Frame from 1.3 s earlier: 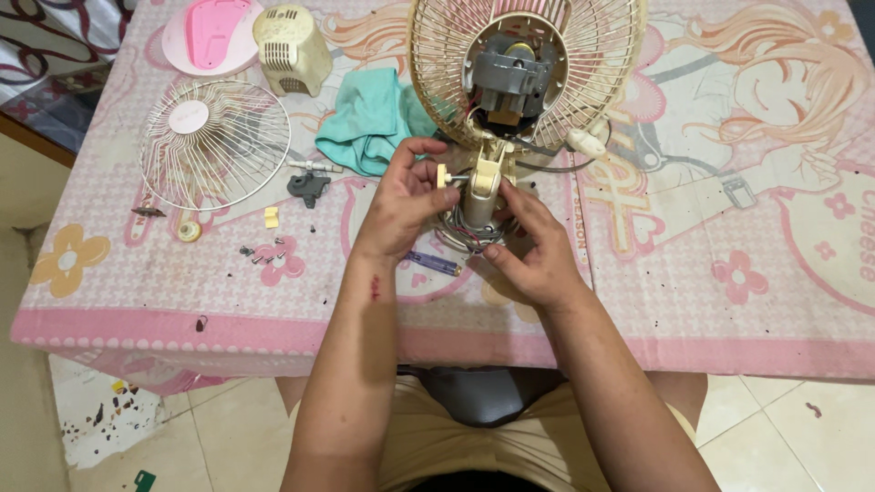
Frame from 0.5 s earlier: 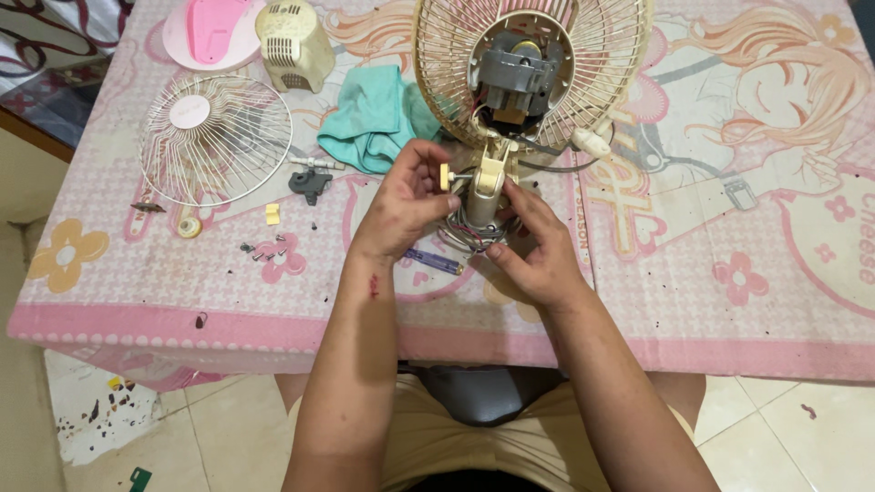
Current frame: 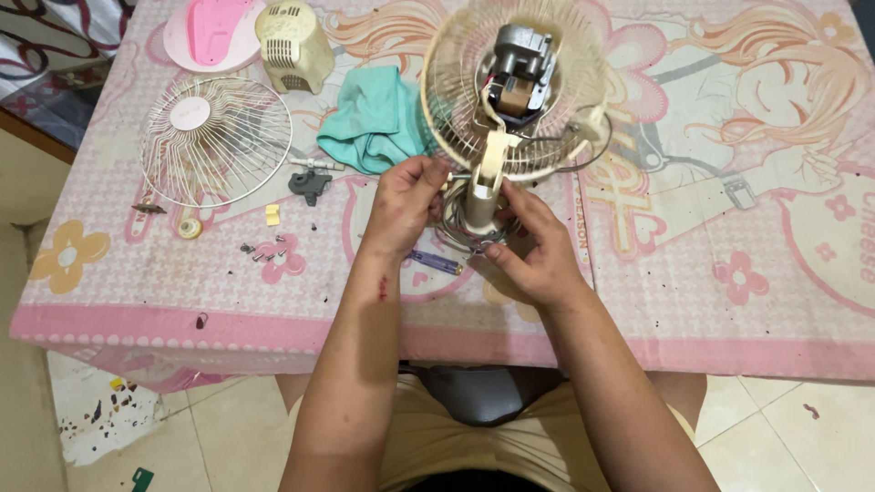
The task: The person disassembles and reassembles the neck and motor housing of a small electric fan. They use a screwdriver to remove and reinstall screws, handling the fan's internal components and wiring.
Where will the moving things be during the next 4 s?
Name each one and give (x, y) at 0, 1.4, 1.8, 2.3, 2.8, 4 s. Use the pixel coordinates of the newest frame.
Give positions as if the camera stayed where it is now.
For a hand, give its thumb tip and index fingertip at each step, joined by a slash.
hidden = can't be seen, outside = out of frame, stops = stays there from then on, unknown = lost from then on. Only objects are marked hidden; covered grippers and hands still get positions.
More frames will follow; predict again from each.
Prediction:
small electric fan body: (503, 123) (506, 133) (503, 135) (504, 130) (508, 134) (540, 125)
bolt with yellow knob: (451, 178) (320, 206) (316, 209) (306, 211) stops
left hand: (440, 161)/(444, 185) (314, 217)/(307, 193) (311, 227)/(302, 203) (315, 223)/(300, 199) (475, 217)/(470, 187) (545, 189)/(547, 174)
right hand: (486, 251)/(504, 181) (485, 245)/(504, 173) (484, 243)/(503, 173) (488, 245)/(507, 176) (488, 250)/(510, 179) (585, 175)/(550, 167)

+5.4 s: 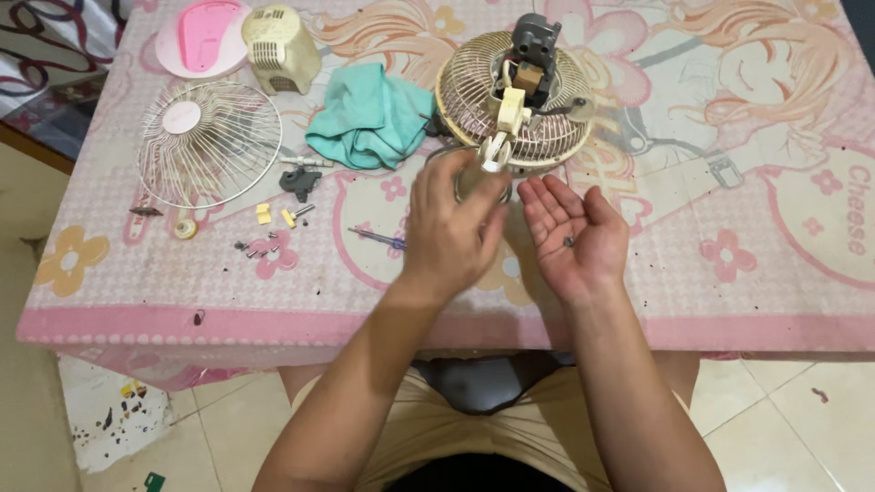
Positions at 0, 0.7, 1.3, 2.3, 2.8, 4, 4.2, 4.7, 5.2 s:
small electric fan body: (509, 116) (452, 117) (452, 117) (513, 119) (510, 117) (500, 118) stops
small dark metal nut: (569, 242) hidden hidden (307, 243) stops
left hand: (501, 209)/(505, 171) (357, 278)/(355, 263) (313, 251)/(310, 237) (480, 208)/(450, 173) (489, 218)/(463, 157) (471, 178)/(454, 145) (466, 190)/(451, 153) (445, 189)/(427, 151) (463, 156)/(459, 143)
right hand: (597, 190)/(547, 181) (378, 201)/(330, 210) (330, 261)/(317, 246) (498, 209)/(512, 177) (498, 210)/(506, 176) (509, 139)/(501, 99) (504, 154)/(499, 105) (542, 171)/(554, 120) (544, 162)/(555, 139)

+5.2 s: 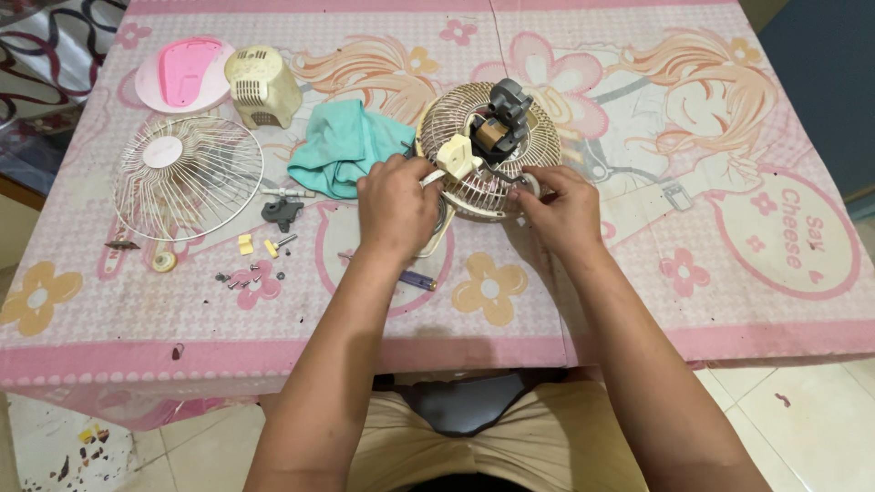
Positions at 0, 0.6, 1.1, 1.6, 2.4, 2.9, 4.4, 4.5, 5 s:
small electric fan body: (476, 153) (468, 148) (459, 164) (457, 170) (470, 139) (493, 136) (505, 151) (503, 155) (517, 153)
left hand: (438, 185)/(434, 172) (415, 143)/(427, 132) (399, 164)/(410, 152) (435, 215)/(413, 195) (477, 144)/(434, 117) (480, 159)/(471, 91) (485, 258)/(488, 240) (493, 266)/(503, 246) (481, 250)/(494, 234)
right hand: (515, 190)/(524, 168) (509, 187)/(513, 169) (490, 166)/(516, 107) (492, 142)/(512, 96) (525, 165)/(575, 142) (517, 233)/(542, 202) (543, 199)/(562, 120) (537, 209)/(557, 118) (528, 183)/(573, 115)

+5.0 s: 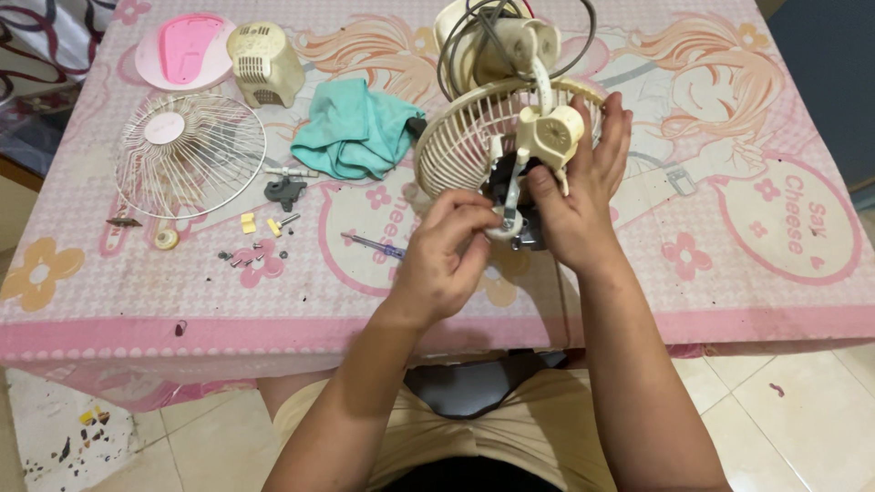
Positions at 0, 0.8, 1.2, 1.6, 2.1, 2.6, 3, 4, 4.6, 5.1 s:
small electric fan body: (520, 139) (509, 141) (507, 138) (508, 122) (506, 136) (497, 145) (503, 144) (503, 129) stops
left hand: (482, 238)/(496, 221) (492, 231)/(500, 210) (500, 223)/(495, 203) (494, 198)/(487, 187) (491, 224)/(486, 205) (492, 205)/(475, 177) (523, 180)/(493, 109) (518, 143)/(496, 91) (513, 151)/(496, 94) (454, 222)/(442, 170)
right hand: (530, 171)/(576, 102) (517, 169)/(560, 106) (519, 163)/(558, 100) (528, 166)/(543, 118) (524, 190)/(546, 132) (510, 202)/(536, 136) (494, 214)/(533, 132) (513, 196)/(526, 133) stops

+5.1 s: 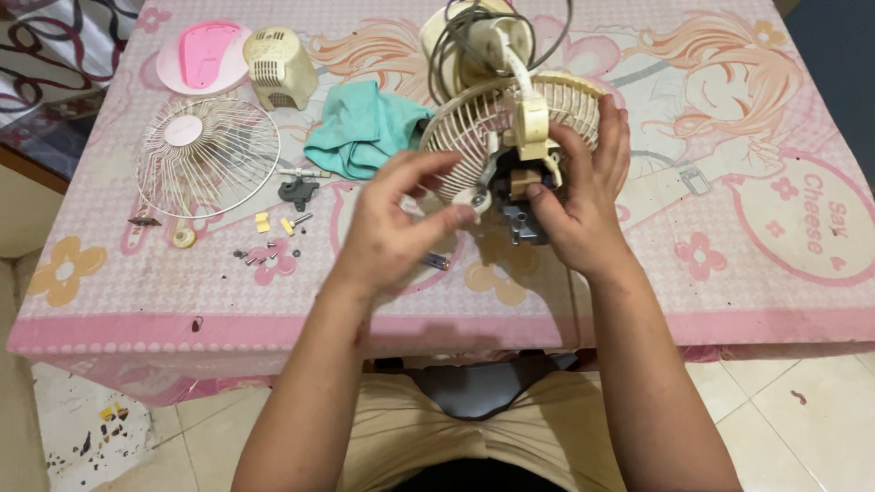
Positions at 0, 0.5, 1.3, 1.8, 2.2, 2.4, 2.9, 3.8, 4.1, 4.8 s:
small electric fan body: (517, 126) (517, 132) (519, 127) (516, 129) (508, 143) (500, 136) (509, 137) (529, 122) (527, 121) (524, 130)
blue-handled screwdriver: (433, 260) (433, 260) (425, 255) (446, 227) (472, 235) (462, 229) (491, 224) (488, 193) (479, 195) (487, 209)
left hand: (472, 214)/(460, 163) (514, 244)/(509, 182) (420, 264)/(431, 251) (486, 237)/(484, 195) (512, 245)/(505, 204) (502, 235)/(493, 200) (530, 239)/(519, 203) (518, 195)/(527, 174) (509, 194)/(516, 179) (513, 211)/(511, 188)
right hand: (529, 187)/(548, 127) (511, 193)/(559, 123) (497, 208)/(560, 121) (496, 203)/(554, 128) (522, 206)/(532, 197) (515, 213)/(521, 199) (549, 241)/(534, 194) (529, 221)/(545, 185) (537, 214)/(546, 192) (535, 220)/(539, 204)

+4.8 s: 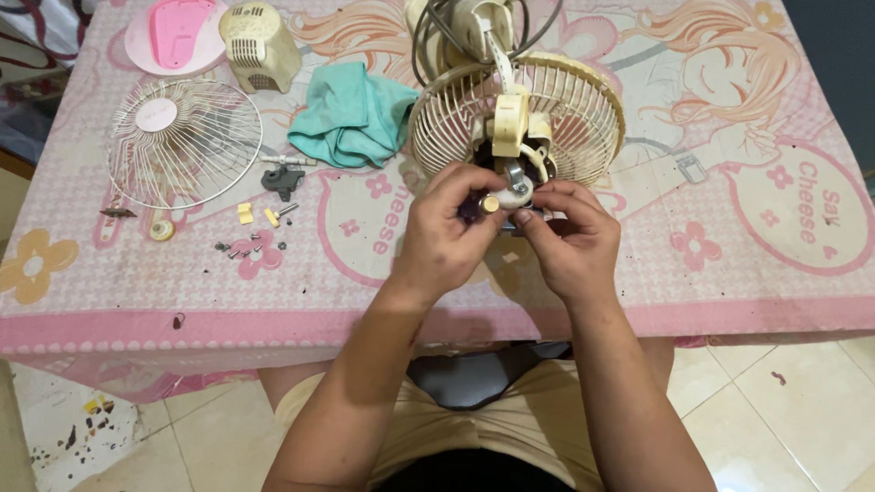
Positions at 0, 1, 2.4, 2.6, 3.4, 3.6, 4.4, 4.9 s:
small electric fan body: (513, 123) (511, 133) (521, 126) (532, 123) (546, 125) (526, 116) (483, 126) (487, 141)
blue-handled screwdriver: (474, 208) (489, 237) (478, 206) (477, 211) (452, 102) (432, 98) (378, 106) (443, 123)
left hand: (502, 208)/(499, 184) (488, 235)/(501, 199) (519, 213)/(496, 180) (519, 217)/(502, 170) (507, 131)/(479, 75) (494, 113)/(471, 70) (402, 108)/(404, 83) (446, 94)/(451, 37)
right hand: (525, 216)/(528, 200) (518, 221)/(523, 208) (529, 213)/(533, 201) (536, 217)/(538, 204) (581, 133)/(631, 69) (550, 106)/(586, 80) (500, 113)/(550, 113) (496, 132)/(548, 122)

